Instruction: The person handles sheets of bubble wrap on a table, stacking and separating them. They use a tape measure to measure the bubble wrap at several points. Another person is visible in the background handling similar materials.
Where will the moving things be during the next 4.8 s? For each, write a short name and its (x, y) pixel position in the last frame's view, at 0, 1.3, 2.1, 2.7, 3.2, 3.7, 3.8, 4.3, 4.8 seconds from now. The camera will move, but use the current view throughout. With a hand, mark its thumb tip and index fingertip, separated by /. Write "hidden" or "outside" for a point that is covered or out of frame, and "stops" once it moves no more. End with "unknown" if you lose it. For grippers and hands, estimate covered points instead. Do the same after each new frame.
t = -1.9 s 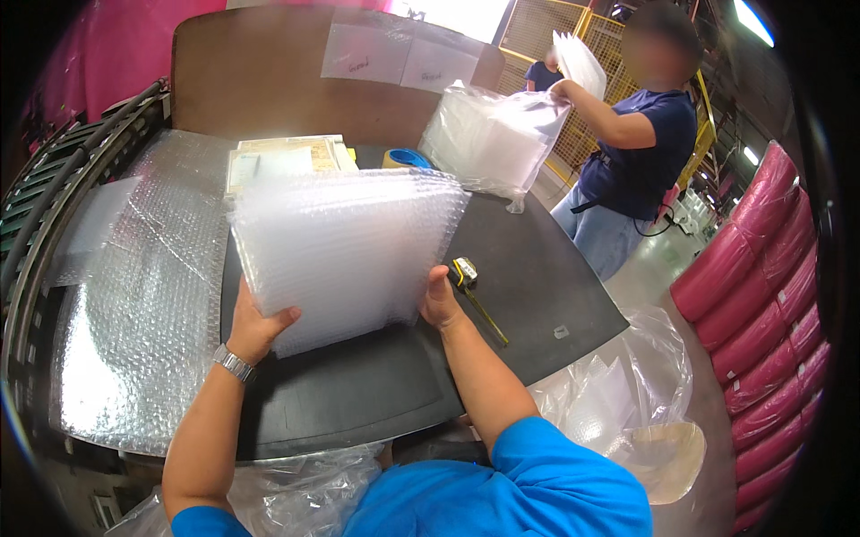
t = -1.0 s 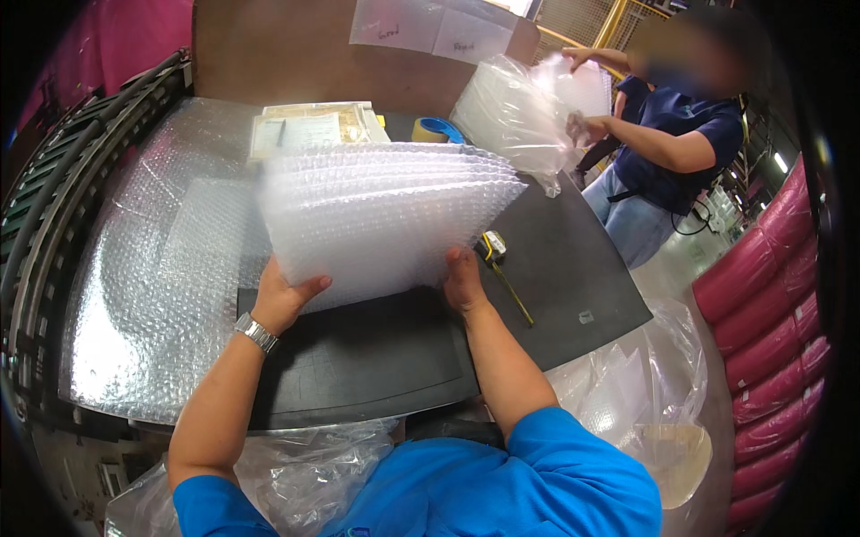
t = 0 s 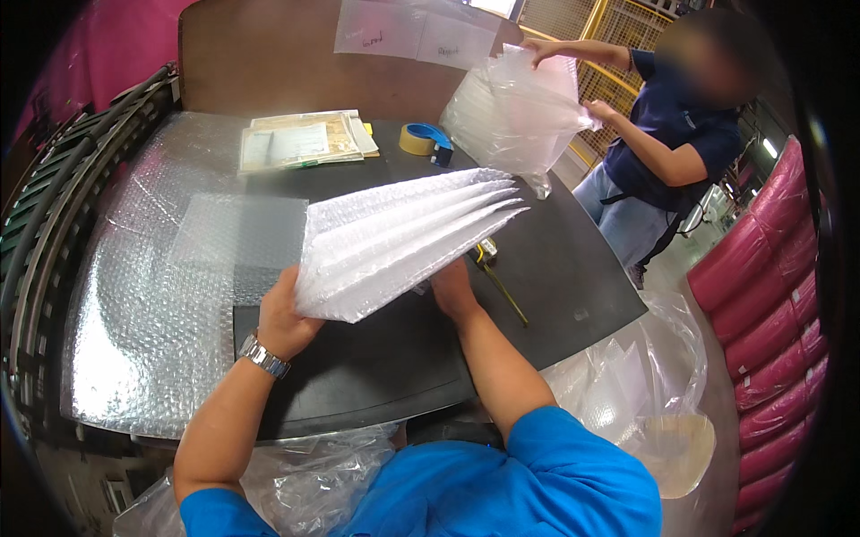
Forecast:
yellow tape measure: (484, 251) (527, 256) (498, 243) (497, 246) (528, 263) (530, 270) stops
stack of bubble wrap sheets: (396, 242) (345, 272) (351, 284) (354, 282) (355, 291) (400, 284) (415, 280) (699, 294) (677, 306)
left hand: (334, 304)/(314, 267) (299, 278)/(294, 270) (304, 287)/(301, 275) (305, 287)/(300, 274) (317, 291)/(316, 273) (331, 306)/(321, 270) (301, 314)/(300, 275) (313, 291)/(311, 259) unknown
right hand: (434, 247)/(424, 238) (527, 272)/(517, 247) (502, 254)/(494, 233) (503, 259)/(496, 237) (528, 252)/(528, 247) (450, 311)/(441, 281) (450, 315)/(451, 280) (685, 340)/(679, 327) (668, 351)/(664, 344)

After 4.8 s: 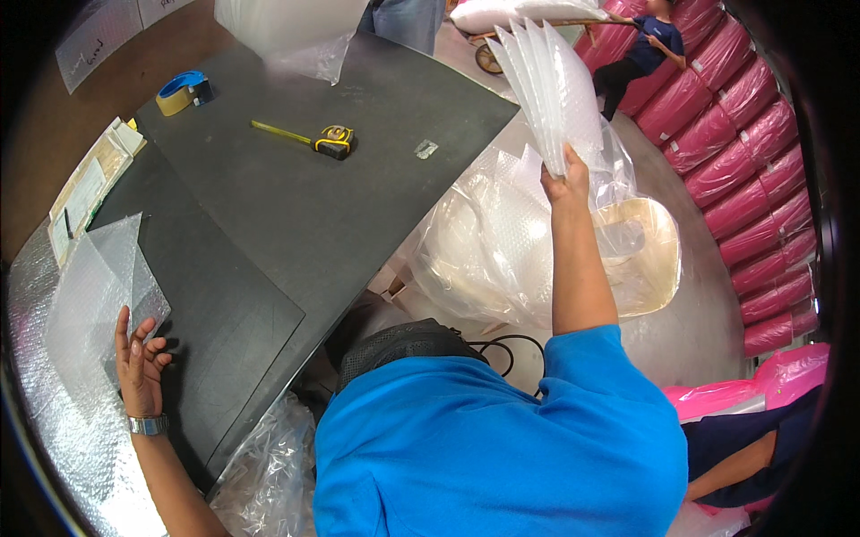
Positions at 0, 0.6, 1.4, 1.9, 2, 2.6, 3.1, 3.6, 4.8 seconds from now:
stack of bubble wrap sheets: (551, 91) (545, 94) (451, 76) (422, 127) (443, 130) (522, 218) (501, 210) stops
single bubble wrap sheet: hidden hidden hidden hidden hidden (405, 155) (219, 289) outside outside
right hand: (566, 144)/(557, 138) (560, 146)/(553, 141) (505, 131)/(488, 122) (489, 164)/(463, 153) (506, 169)/(479, 156) (566, 219)/(594, 226) (317, 231)/(294, 191) (230, 274)/(206, 259) (186, 221)/(181, 200)

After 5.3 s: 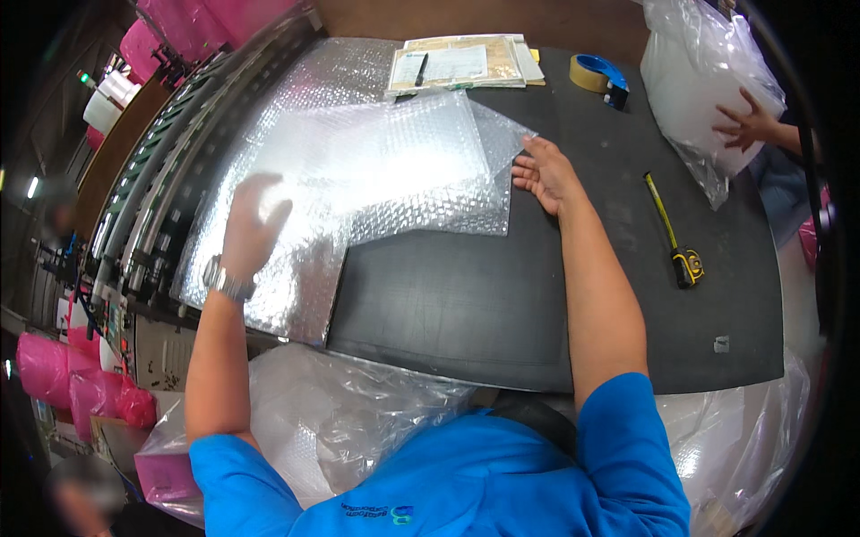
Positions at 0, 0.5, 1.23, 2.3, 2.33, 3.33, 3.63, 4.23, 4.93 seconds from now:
stack of bubble wrap sheets: (410, 168) (457, 177) (517, 167) (500, 203) (498, 199) (529, 155) (525, 147) (535, 153) (534, 172)
left hand: (287, 208)/(276, 180) (426, 192)/(391, 166) (346, 166)/(390, 132) (466, 245)/(448, 149) (467, 241)/(447, 149) (465, 209)/(449, 171) (455, 203)/(437, 168) (457, 214)/(438, 177) (449, 211)/(429, 178)
right hand: (524, 138)/(530, 143) (512, 154)/(546, 144) (590, 155)/(570, 34) (560, 184)/(490, 100) (558, 184)/(485, 101) (595, 193)/(602, 158) (578, 204)/(580, 184) (575, 202)/(575, 187) (579, 201)/(586, 180)

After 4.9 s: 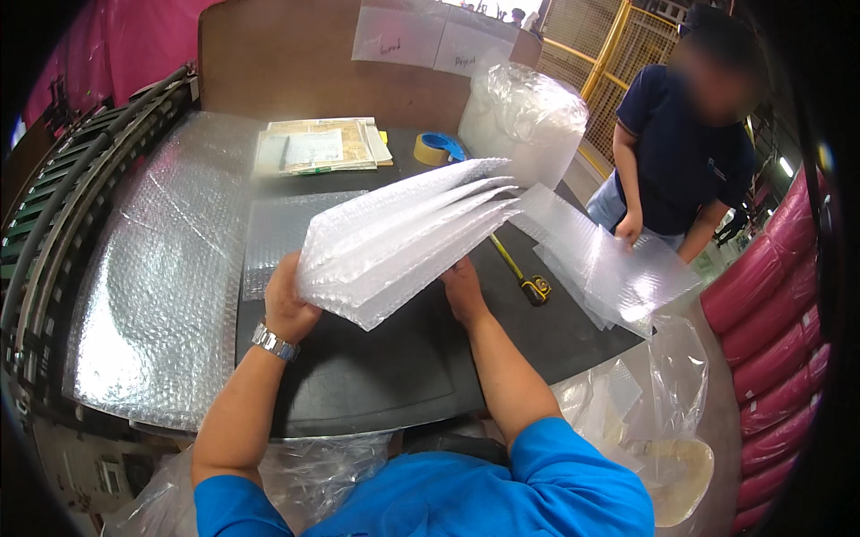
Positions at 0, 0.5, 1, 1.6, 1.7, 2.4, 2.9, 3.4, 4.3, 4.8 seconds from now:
stack of bubble wrap sheets: (396, 242) (376, 218) (234, 184) (172, 183) (171, 182) (351, 196) (399, 196) (465, 190) (425, 200) (428, 198)
few loose bubble wrap sheets: hidden hidden hidden hidden hidden hidden hidden (254, 179) (80, 365) outside
left hand: (331, 284)/(314, 255) (322, 279)/(299, 251) (209, 233)/(231, 219) (159, 244)/(188, 217) (158, 245)/(188, 218) (322, 265)/(309, 247) (342, 275)/(327, 248) (220, 263)/(206, 243) (100, 462)/(90, 444) outside
right hand: (435, 260)/(437, 241) (433, 258)/(437, 242) (431, 262)/(434, 246) (421, 270)/(422, 251) (419, 271)/(421, 253) (428, 277)/(412, 245) (455, 259)/(435, 241) (499, 235)/(482, 225) (471, 242)/(456, 234) (476, 239)/(459, 231)

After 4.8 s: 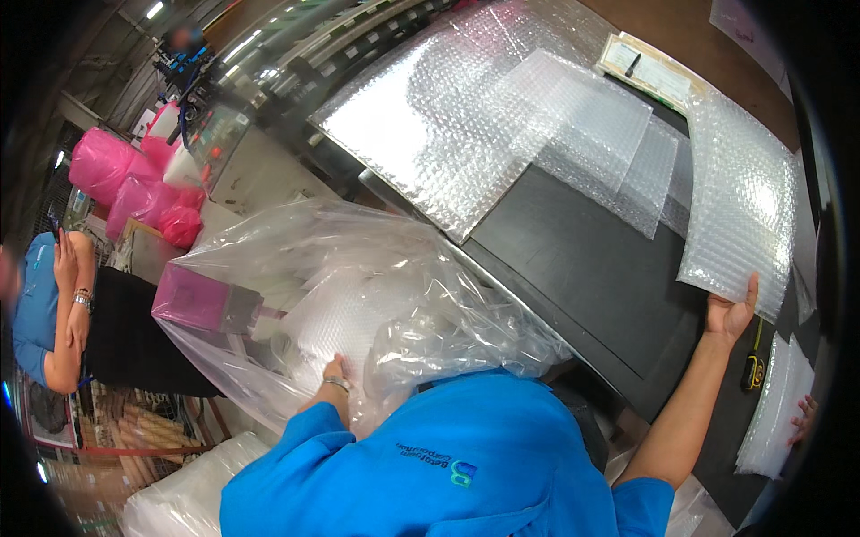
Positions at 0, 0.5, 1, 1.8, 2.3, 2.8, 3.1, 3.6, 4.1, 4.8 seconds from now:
stack of bubble wrap sheets: (739, 204) (746, 210) (681, 189) (634, 215) (765, 404) (681, 524) stops
few loose bubble wrap sheets: (343, 322) (363, 294) stops
left hand: (334, 342)/(339, 343) (306, 295)/(279, 296) (498, 261)/(443, 134) (561, 247)/(547, 202) (559, 271)/(565, 230) (560, 272)/(570, 239) (559, 280)/(569, 249) (567, 284)/(574, 260) (563, 284)/(570, 266) (561, 232)/(565, 213)
right hand: (753, 277)/(745, 256) (757, 276)/(747, 256) (718, 287)/(732, 244) (674, 329)/(706, 283) (705, 532)/(731, 513) outside outside (721, 229)/(718, 225) (703, 199)/(697, 195) (692, 198)/(683, 189)

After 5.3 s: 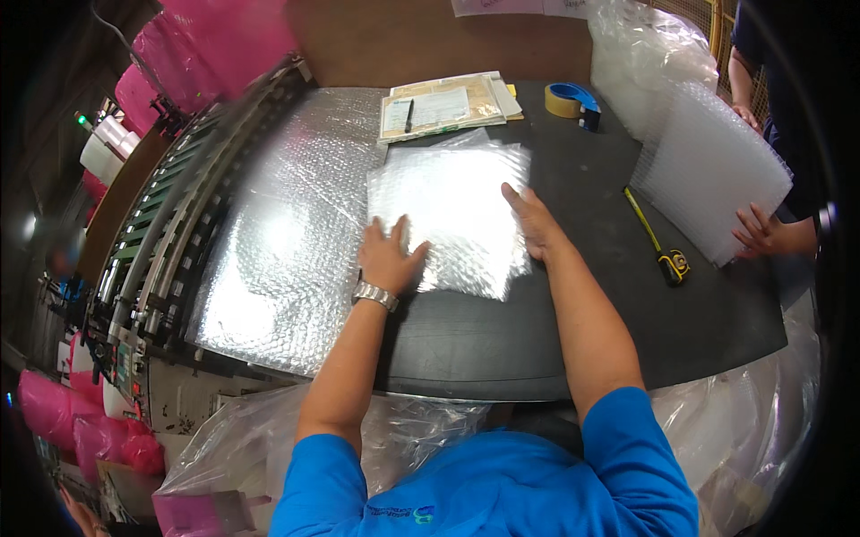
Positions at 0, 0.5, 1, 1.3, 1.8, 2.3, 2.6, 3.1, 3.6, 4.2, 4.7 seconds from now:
yellow tape measure: (673, 266) (673, 266) (673, 266) (673, 266) (673, 266) (673, 266) (673, 266) (669, 248) (668, 259) (649, 192) (596, 204)
stack of bubble wrap sheets: (450, 217) (443, 173) (448, 199) (455, 207) (443, 174) (424, 208) (470, 198) (418, 153) (412, 154) (405, 166) (444, 221)
left hand: (417, 246)/(389, 218) (390, 231)/(351, 198) (394, 237)/(368, 201) (409, 236)/(382, 209) (425, 265)/(343, 197) (404, 238)/(389, 200) (432, 245)/(412, 216) (397, 232)/(363, 216) (391, 229)/(360, 216) (384, 225)/(356, 207) (394, 237)/(387, 221)
right hand: (500, 190)/(502, 186) (529, 215)/(527, 168) (529, 224)/(530, 176) (513, 223)/(520, 180) (510, 192)/(487, 108) (555, 149)/(568, 70) (555, 219)/(566, 176) (660, 242)/(677, 233) (656, 261)/(675, 239) (646, 207)/(649, 174) (605, 219)/(596, 190)

